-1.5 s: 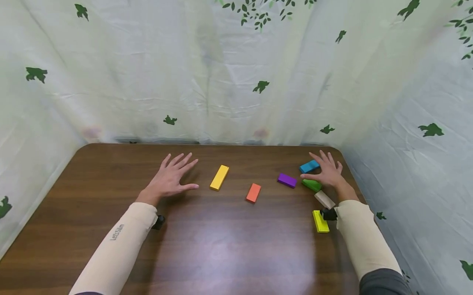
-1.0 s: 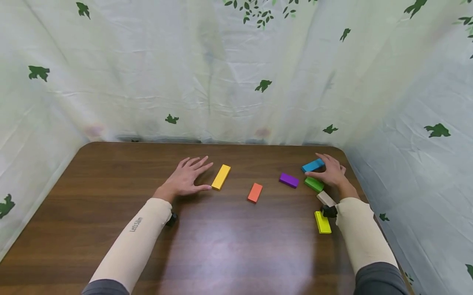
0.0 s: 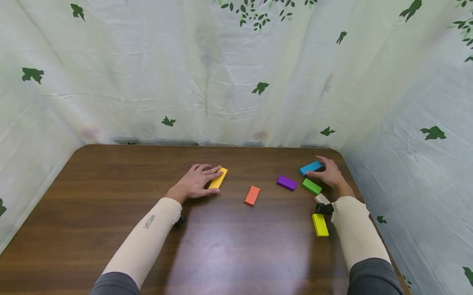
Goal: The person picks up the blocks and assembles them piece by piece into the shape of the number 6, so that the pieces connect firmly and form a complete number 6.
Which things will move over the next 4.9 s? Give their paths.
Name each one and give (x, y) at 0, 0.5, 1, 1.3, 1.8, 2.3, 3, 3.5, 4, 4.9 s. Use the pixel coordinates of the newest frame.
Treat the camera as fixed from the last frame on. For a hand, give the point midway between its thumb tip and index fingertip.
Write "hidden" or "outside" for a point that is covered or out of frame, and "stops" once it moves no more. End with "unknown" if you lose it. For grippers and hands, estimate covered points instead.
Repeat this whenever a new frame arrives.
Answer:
blue wooden block: (311, 168) (311, 168) (311, 168) (310, 168) (308, 168) (304, 167) (294, 165) (288, 164) (280, 163) (263, 161)
right hand: (305, 164) (303, 164) (302, 166) (302, 167) (300, 167) (296, 166) (286, 164) (279, 163) (272, 162) (256, 160)

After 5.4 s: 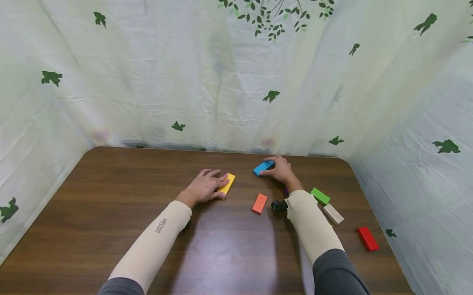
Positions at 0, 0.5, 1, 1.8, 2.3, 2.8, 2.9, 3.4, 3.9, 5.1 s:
blue wooden block: (263, 167) (256, 167) (249, 167) (242, 167) stops
right hand: (255, 166) (247, 165) (240, 165) (233, 165) stops

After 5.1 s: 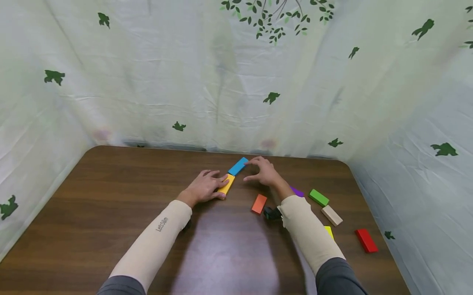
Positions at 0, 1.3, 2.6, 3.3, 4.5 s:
orange wooden block: (259, 204) (259, 204) (259, 205) (258, 206) (248, 206)
right hand: (237, 171) (246, 198) (252, 202) (252, 203) (243, 206)

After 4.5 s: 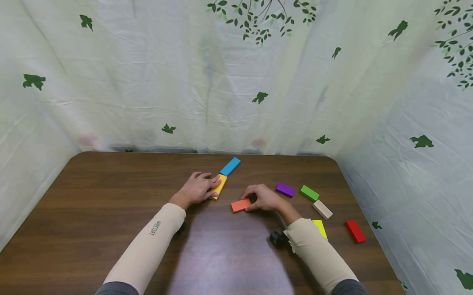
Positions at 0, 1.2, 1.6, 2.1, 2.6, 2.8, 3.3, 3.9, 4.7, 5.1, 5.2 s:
orange wooden block: (241, 205) (226, 208) (224, 207) stops
right hand: (236, 206) (222, 209) (220, 209) (218, 208) (217, 208) (217, 208) (217, 207) (216, 208) (229, 196) (246, 188) (252, 185)

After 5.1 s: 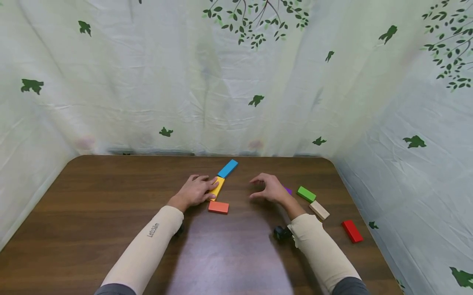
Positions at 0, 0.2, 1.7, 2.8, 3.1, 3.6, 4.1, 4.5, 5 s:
purple wooden block: (288, 191) hidden (282, 190) (280, 191) (277, 192) (270, 196) (262, 199) (256, 202) (249, 205)
right hand: (243, 189) (250, 187) (273, 190) (273, 192) (270, 193) (263, 196) (254, 200) (248, 203) (242, 206)

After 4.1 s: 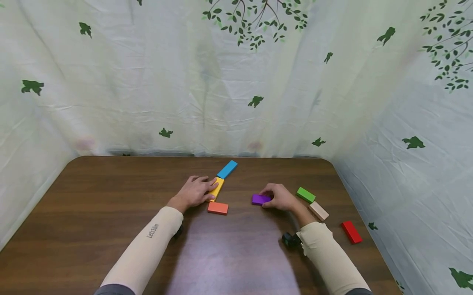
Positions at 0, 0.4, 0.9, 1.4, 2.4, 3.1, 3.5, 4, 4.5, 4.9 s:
purple wooden block: (262, 200) (255, 203) (249, 205) (243, 208) (238, 209) stops
right hand: (254, 201) (247, 204) (241, 207) (236, 209) (230, 211) (229, 212) (229, 211) (229, 211) (238, 205) (259, 192)

